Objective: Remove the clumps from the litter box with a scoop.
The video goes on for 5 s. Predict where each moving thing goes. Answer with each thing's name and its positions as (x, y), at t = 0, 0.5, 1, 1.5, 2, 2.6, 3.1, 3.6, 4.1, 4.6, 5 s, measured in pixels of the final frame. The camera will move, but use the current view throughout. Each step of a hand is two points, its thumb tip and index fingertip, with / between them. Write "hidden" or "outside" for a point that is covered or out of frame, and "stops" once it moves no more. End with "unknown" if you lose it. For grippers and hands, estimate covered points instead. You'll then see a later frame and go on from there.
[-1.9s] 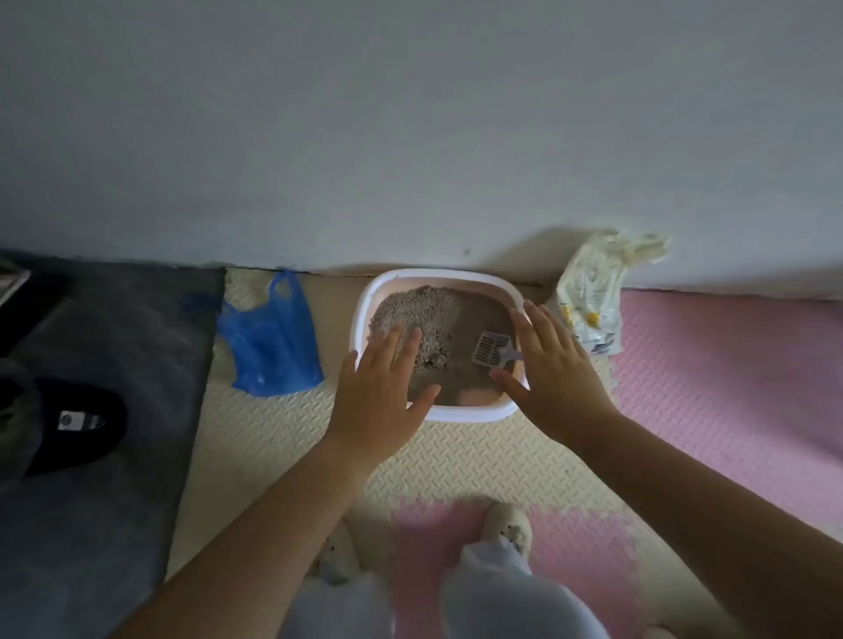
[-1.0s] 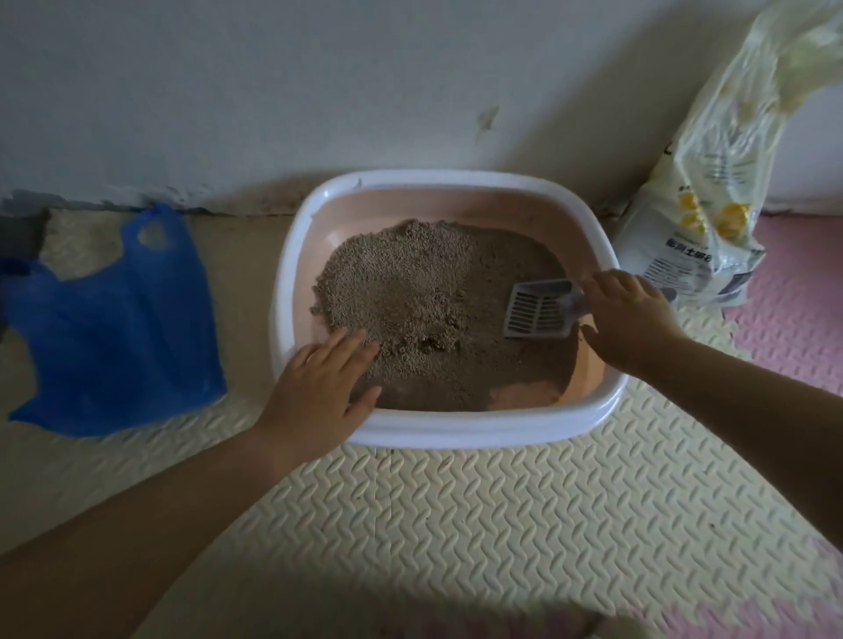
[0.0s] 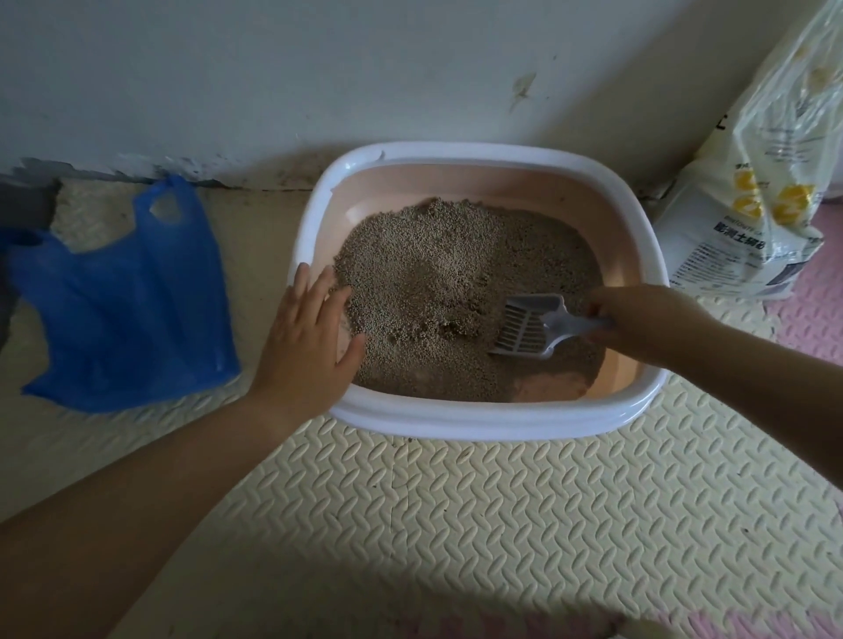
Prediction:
grey slotted litter scoop: (547, 325) (504, 326) (509, 306) (514, 292) (518, 299) (519, 349) (476, 331) (485, 309) (509, 294) (520, 296) (525, 297)
left hand: (360, 333)/(343, 295) (358, 334)/(345, 294) (358, 334)/(346, 297) (357, 336)/(345, 300) (359, 337)/(347, 300) (349, 305)/(328, 253) (346, 309)/(331, 262) (333, 308)/(339, 292) stops
right hand: (577, 325)/(589, 317) (536, 355)/(541, 348) (549, 340)/(558, 334) (552, 331)/(562, 322) (562, 331)/(567, 319) (550, 357)/(554, 355) (503, 354)/(517, 351) (519, 338)/(533, 336) (544, 331)/(558, 325) (564, 330)/(568, 314) (570, 330)/(572, 314)

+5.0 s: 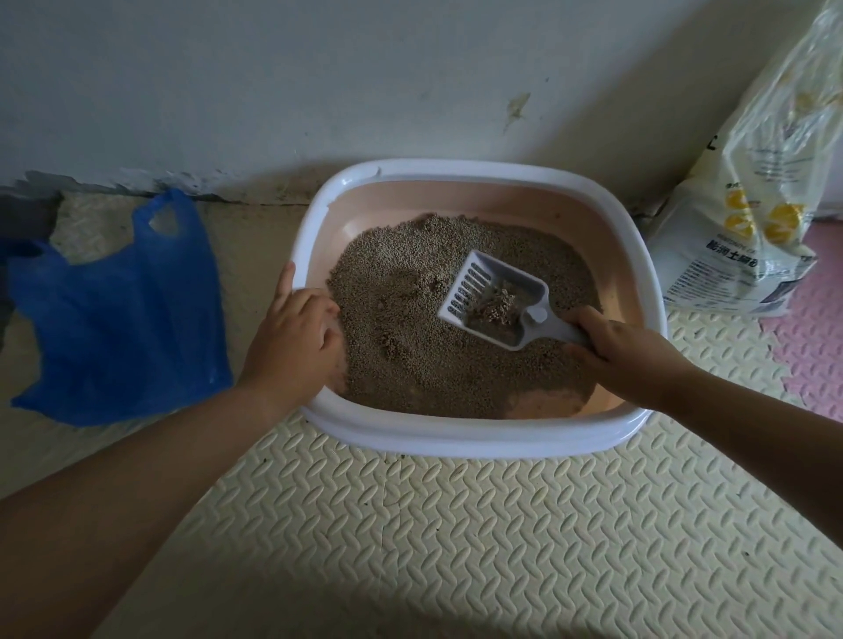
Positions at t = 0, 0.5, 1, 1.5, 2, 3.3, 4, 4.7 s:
grey slotted litter scoop: (519, 312) (566, 306) (521, 302) (481, 294) (487, 289) (526, 295) (470, 365) (431, 334)
left hand: (325, 325)/(333, 309) (327, 325)/(333, 306) (333, 322)/(338, 307) (334, 323)/(338, 306) (331, 325)/(337, 307) (328, 323)/(330, 303) (325, 318)/(327, 282) (302, 314)/(290, 269)
right hand: (564, 346)/(566, 329) (609, 322)/(619, 308) (551, 304)/(561, 305) (510, 309)/(517, 300) (518, 314)/(528, 305) (563, 326)/(572, 316) (501, 369)/(509, 370) (458, 329)/(465, 327)

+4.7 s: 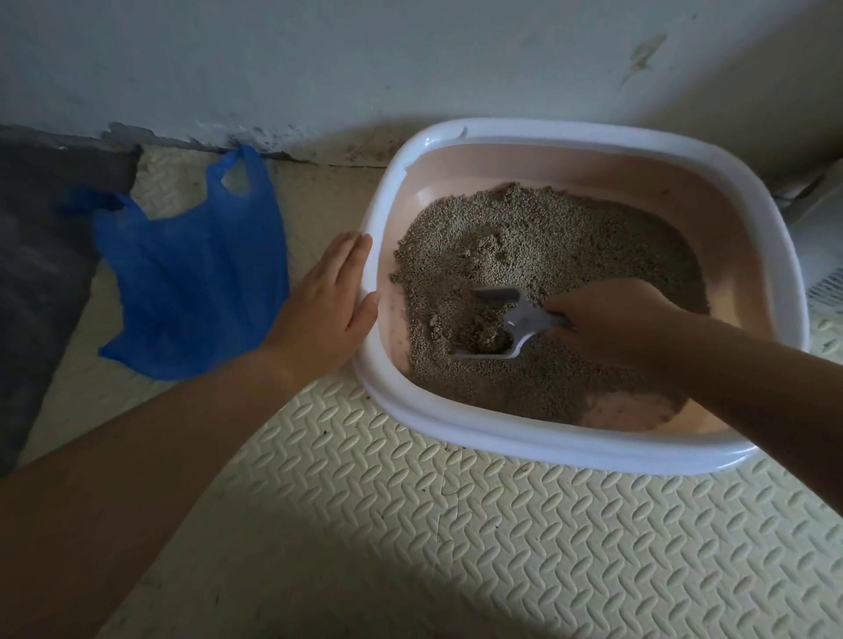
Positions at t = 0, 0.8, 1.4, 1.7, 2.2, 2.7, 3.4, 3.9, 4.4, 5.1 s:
grey slotted litter scoop: (508, 321) (447, 318) (495, 288) (537, 283) (591, 257) (534, 232) (470, 256) (521, 247) (544, 258) (526, 303)
left hand: (376, 290)/(364, 239) (379, 293)/(365, 233) (385, 280)/(366, 233) (389, 283)/(366, 232) (396, 286)/(367, 233) (390, 293)/(366, 235) stops
right hand: (542, 318)/(548, 317) (482, 327)/(491, 320) (536, 317)/(543, 299) (585, 309)/(581, 283) (634, 262)/(639, 262) (570, 214)/(587, 226) (506, 271)/(512, 261) (562, 270)/(571, 255) (592, 281)/(594, 260) (564, 298)/(559, 291)

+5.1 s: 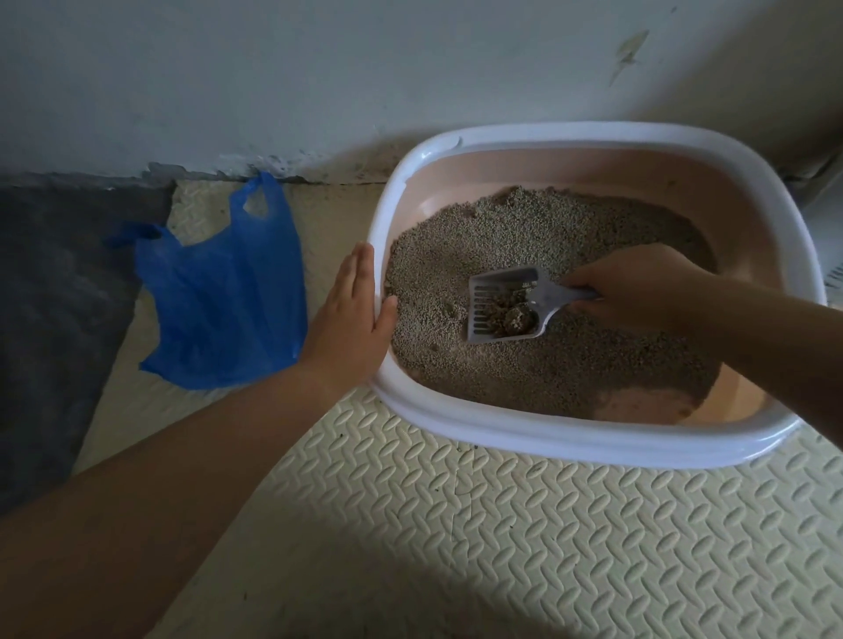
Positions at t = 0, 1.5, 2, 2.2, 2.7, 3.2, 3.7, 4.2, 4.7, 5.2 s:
grey slotted litter scoop: (528, 300) (536, 294) (574, 298) (579, 295) (580, 307) (599, 258) (542, 240) (512, 213) (527, 224) (573, 252)
right hand: (565, 293)/(562, 287) (589, 317)/(586, 301) (623, 332)/(620, 303) (625, 329)/(624, 302) (633, 338)/(630, 310) (638, 301)/(653, 302) (567, 257)/(558, 248) (516, 250)/(516, 252) (549, 268)/(557, 254) (609, 321)/(608, 295)

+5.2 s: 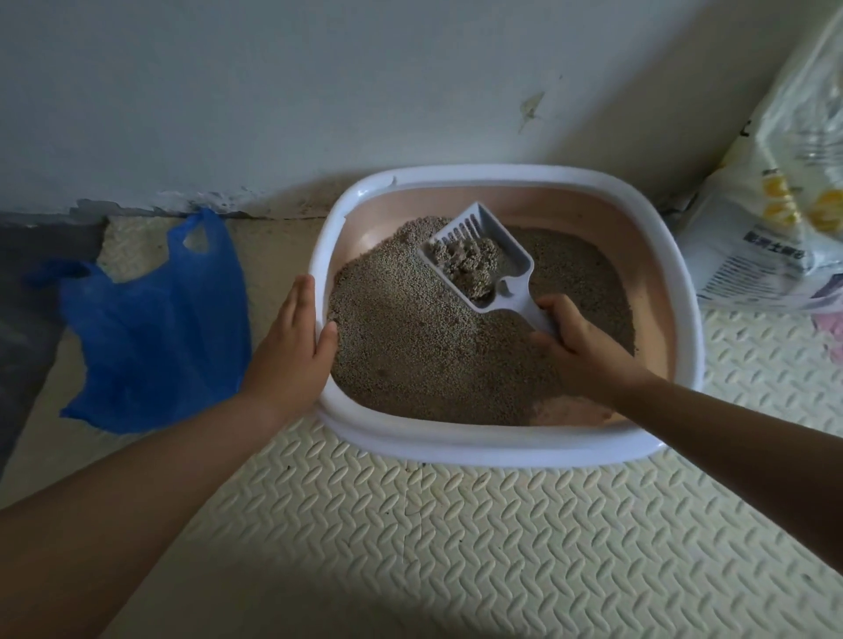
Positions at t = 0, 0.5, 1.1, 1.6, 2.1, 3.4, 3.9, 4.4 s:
grey slotted litter scoop: (495, 277) (497, 288) (513, 288) (498, 320) (500, 339) (398, 353) (386, 327) (415, 320)
right hand: (530, 336)/(528, 313) (537, 337)/(532, 318) (552, 333)/(550, 307) (547, 346)/(538, 319) (554, 349)/(539, 318) (432, 338)/(440, 342) (422, 325)/(422, 319) (462, 333)/(446, 309)

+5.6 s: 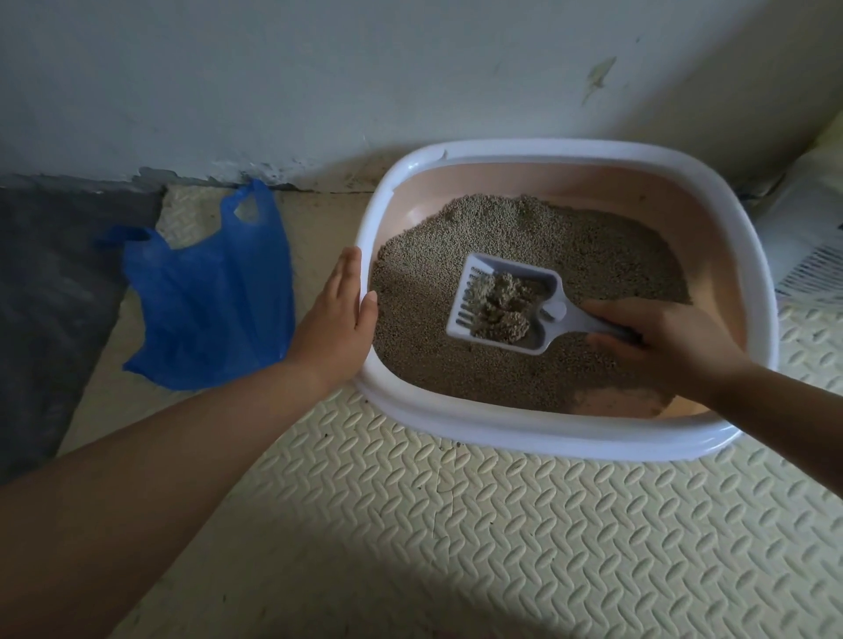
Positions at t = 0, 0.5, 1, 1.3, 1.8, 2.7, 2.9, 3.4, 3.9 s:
grey slotted litter scoop: (532, 311) (530, 308) (459, 263) (434, 252) (430, 259) (547, 276) (555, 277) (540, 289) (492, 286)
right hand: (592, 342)/(578, 304) (587, 336)/(571, 301) (495, 263)/(500, 266) (465, 241)/(475, 246) (467, 267)/(466, 264) (604, 302)/(592, 267) (616, 303)/(597, 268) (601, 312)/(584, 279) (539, 309)/(527, 287)

